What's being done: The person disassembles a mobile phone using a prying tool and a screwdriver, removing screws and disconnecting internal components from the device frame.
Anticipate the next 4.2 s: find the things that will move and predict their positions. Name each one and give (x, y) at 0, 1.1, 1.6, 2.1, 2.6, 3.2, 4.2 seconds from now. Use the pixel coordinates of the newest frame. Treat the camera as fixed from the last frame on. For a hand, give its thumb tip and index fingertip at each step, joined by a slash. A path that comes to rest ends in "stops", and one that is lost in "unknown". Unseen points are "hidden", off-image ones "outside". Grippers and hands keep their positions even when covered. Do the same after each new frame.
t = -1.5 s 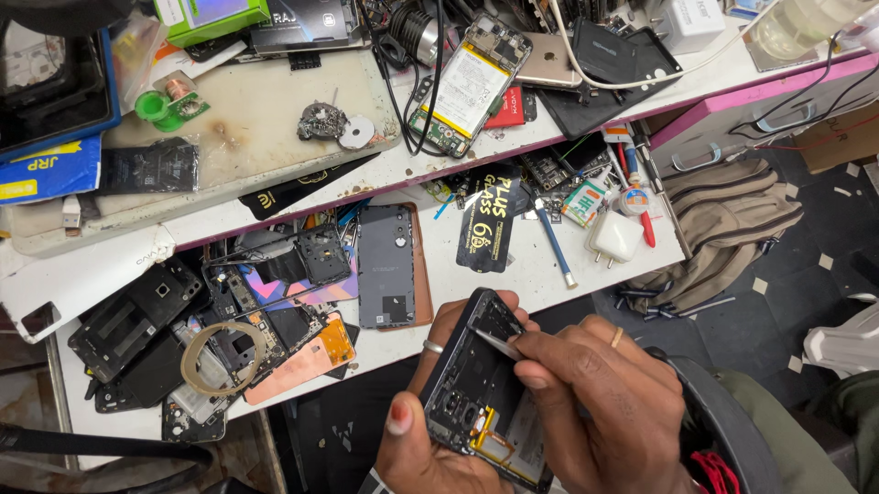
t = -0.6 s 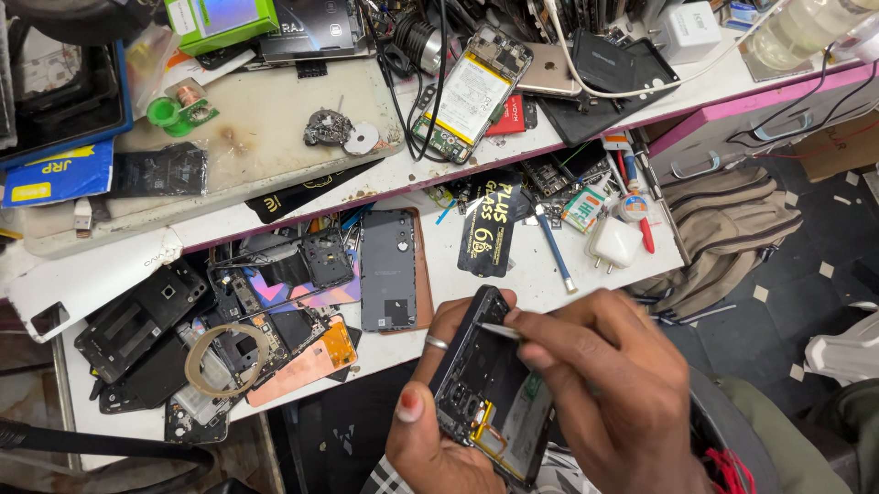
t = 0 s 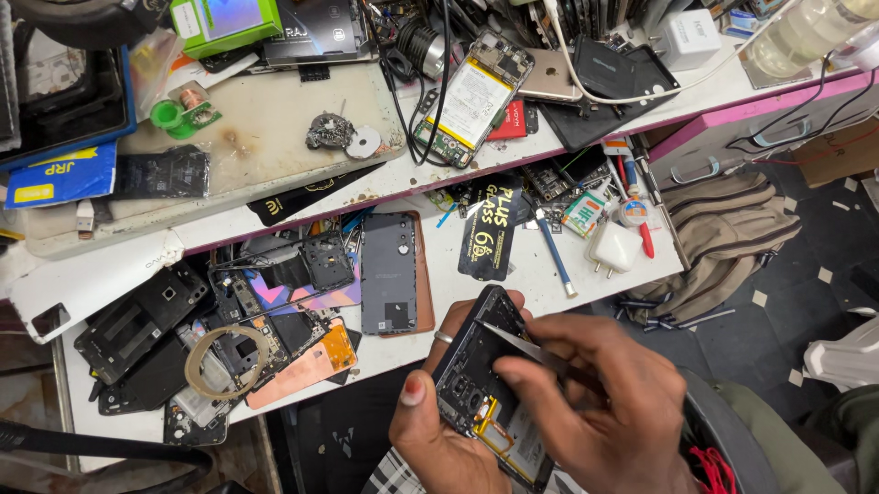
metal tweezers: (529, 350) (521, 356) (524, 333) (501, 332) (505, 343) (510, 350) (532, 354)
left hand: (403, 366)/(499, 300) (412, 367)/(509, 308) (409, 370)/(477, 306) (396, 366)/(488, 301) (405, 369)/(510, 310) stops
right hand: (508, 355)/(540, 320) (516, 372)/(540, 351) (544, 345)/(552, 317) (521, 345)/(528, 321) (529, 346)/(529, 326) (520, 363)/(535, 344) (523, 366)/(549, 339)

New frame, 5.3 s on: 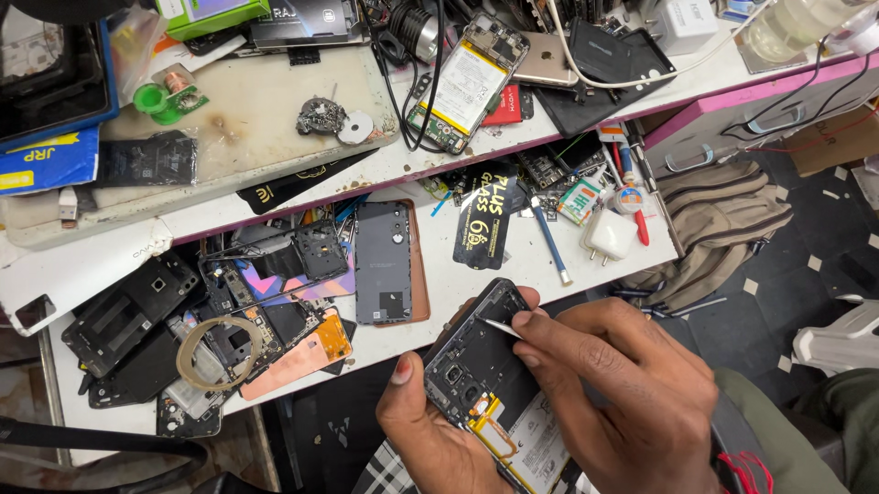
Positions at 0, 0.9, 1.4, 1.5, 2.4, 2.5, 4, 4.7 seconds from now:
black smartphone with back cover removed: (497, 392) (509, 404) (492, 397) (491, 395) (478, 399) (479, 399) (480, 399) (484, 430)
metal tweezers: (504, 328) (488, 334) (491, 331) (491, 329) hidden hidden hidden (553, 371)
left hand: (390, 355)/(453, 277) (410, 350)/(490, 297) (386, 352)/(450, 279) (396, 360)/(453, 288) (386, 353)/(471, 310) (389, 349)/(473, 312) (387, 343)/(492, 308) (487, 380)/(525, 413)
right hand: (527, 342)/(529, 308) (528, 342)/(504, 322) (510, 333)/(524, 318) (508, 332)/(523, 317) (566, 344)/(555, 345) (573, 344)/(563, 346) (545, 334)/(545, 301) (571, 345)/(578, 343)

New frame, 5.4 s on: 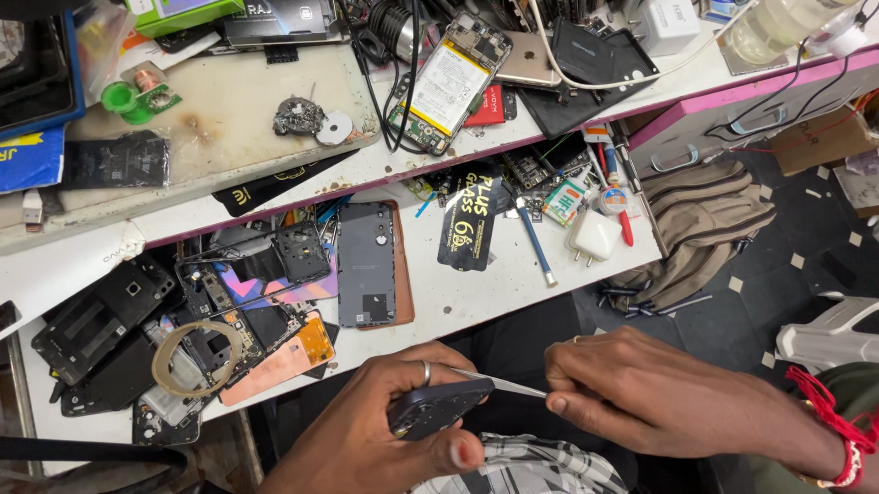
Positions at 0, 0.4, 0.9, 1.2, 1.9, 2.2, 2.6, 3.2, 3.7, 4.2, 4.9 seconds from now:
black smartphone with back cover removed: (439, 414) (405, 393) (392, 370) (392, 381) (440, 404) (429, 385) (424, 387) (416, 385) (380, 392) (390, 409) (366, 410)
metal tweezers: (505, 386) (507, 361) (492, 317) (493, 315) (516, 348) (512, 355) (511, 348) (513, 322) (460, 312) (486, 354) (469, 346)
left hand: (478, 452)/(468, 428) (417, 412)/(466, 378) (399, 373)/(455, 344) (382, 390)/(449, 351) (463, 388)/(506, 367) (459, 413)/(487, 371) (438, 402)/(478, 371) (369, 391)/(467, 341) (308, 392)/(427, 323) (313, 444)/(456, 367) (257, 430)/(434, 366)
right hand: (553, 408)/(575, 402) (556, 378)/(586, 373) (553, 320)/(586, 325) (592, 275)/(587, 292) (529, 353)/(551, 345) (530, 365)/(559, 360) (541, 356)/(565, 363) (602, 300)/(597, 319) (564, 301)/(580, 257) (551, 373)/(531, 338) (559, 343)/(555, 313)

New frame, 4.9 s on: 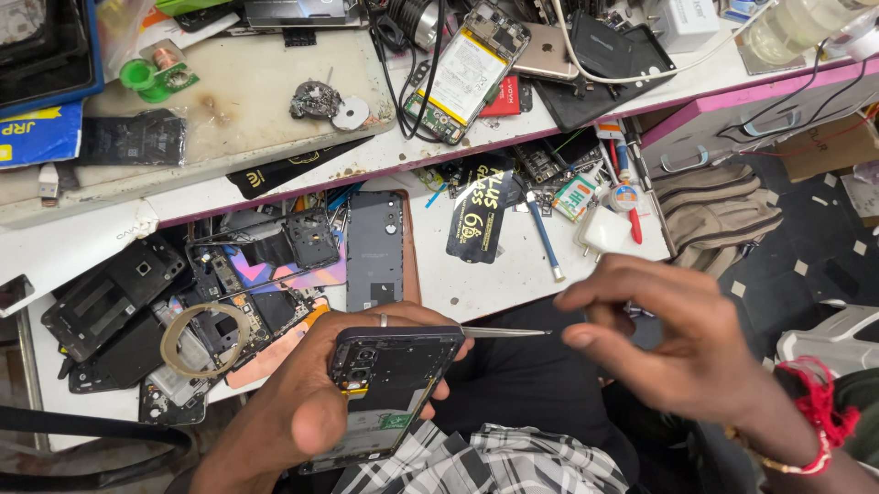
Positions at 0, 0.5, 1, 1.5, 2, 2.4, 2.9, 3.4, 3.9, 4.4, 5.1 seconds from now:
black smartphone with back cover removed: (385, 392) (385, 403) (409, 419) (399, 375) (425, 359) (400, 358) (405, 359) (414, 353) (414, 365) (443, 386) (454, 408)
metal tweezers: (488, 332) (490, 359) (527, 402) (466, 297) (452, 312) (438, 285) (443, 284) (448, 294) (450, 296) (458, 306) (463, 324)
small flat metal prying blade: hidden hidden hidden hidden hidden hidden (490, 271) (502, 285) (521, 295) (505, 314) (493, 308)
left hand: (285, 403)/(447, 354) (286, 380)/(444, 357) (263, 398)/(482, 404) (361, 379)/(438, 320) (435, 383)/(454, 328) (390, 350)/(418, 310) (383, 344)/(425, 309) (433, 426)/(432, 309) (431, 441)/(433, 316) (489, 465)/(431, 320) (497, 405)/(444, 333)
right hand: (574, 334)/(570, 304) (563, 367)/(568, 361) (536, 384)/(546, 403) (519, 296)/(513, 284) (503, 292)/(489, 289) (501, 254)/(494, 236) (504, 280)/(505, 267) (506, 293)/(518, 289) (528, 307)/(524, 295) (526, 297)/(511, 278) (516, 296)/(493, 299)

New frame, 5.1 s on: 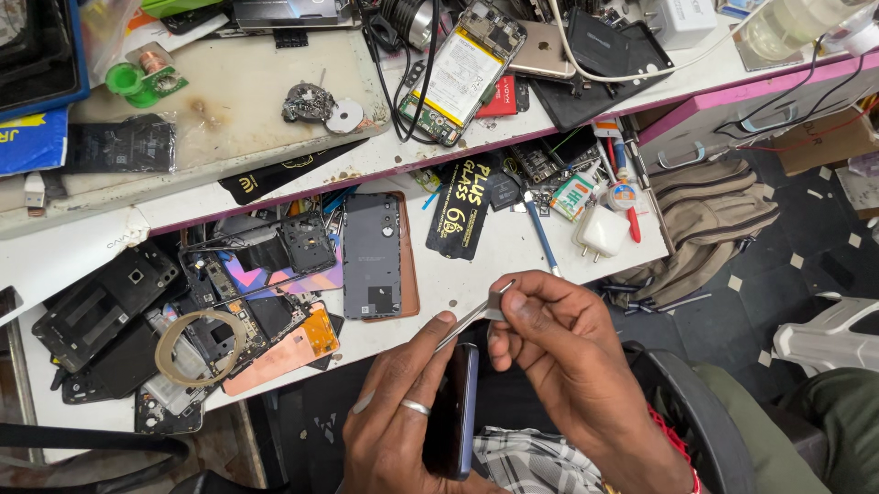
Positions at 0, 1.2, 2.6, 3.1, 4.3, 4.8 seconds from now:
black smartphone with back cover removed: (456, 409) (441, 421) (409, 427) (420, 425) (430, 419) (441, 412)
metal tweezers: (464, 324) (451, 336) (463, 339) (481, 331) (479, 346) (465, 362)
left hand: (499, 406)/(445, 333) (431, 398)/(427, 344) (337, 457)/(440, 361) (358, 460)/(453, 360) (369, 451)/(465, 362) (443, 486)/(473, 373)
right hand: (517, 295)/(494, 297) (520, 307)/(511, 313) (509, 330)/(501, 321) (543, 302)/(543, 301) (511, 333)/(502, 347) (506, 386)/(515, 364)

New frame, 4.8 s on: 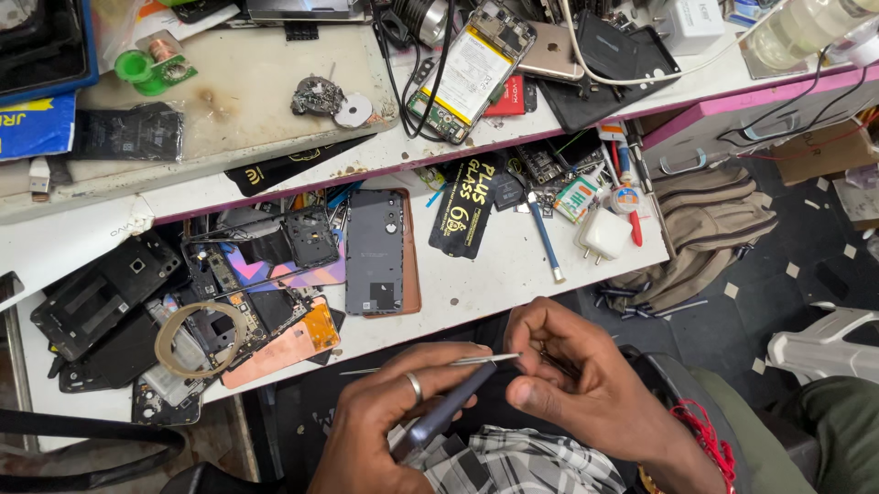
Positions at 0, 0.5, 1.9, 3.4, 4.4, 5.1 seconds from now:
black smartphone with back cover removed: (442, 412) (456, 428) (413, 406) (448, 398) (463, 388) (458, 409)
metal tweezers: (467, 361) (473, 372) (450, 302) (492, 287) (482, 306) (493, 334)
left hand: (444, 486)/(475, 372) (485, 487)/(490, 372) (287, 358)/(445, 329) (373, 314)/(470, 305) (496, 381)/(505, 337) (469, 338)/(489, 355)
right hand: (508, 386)/(516, 364) (540, 357)/(539, 373) (531, 241)/(521, 226) (511, 308)/(492, 287) (503, 332)/(497, 323) (492, 361)/(487, 357)

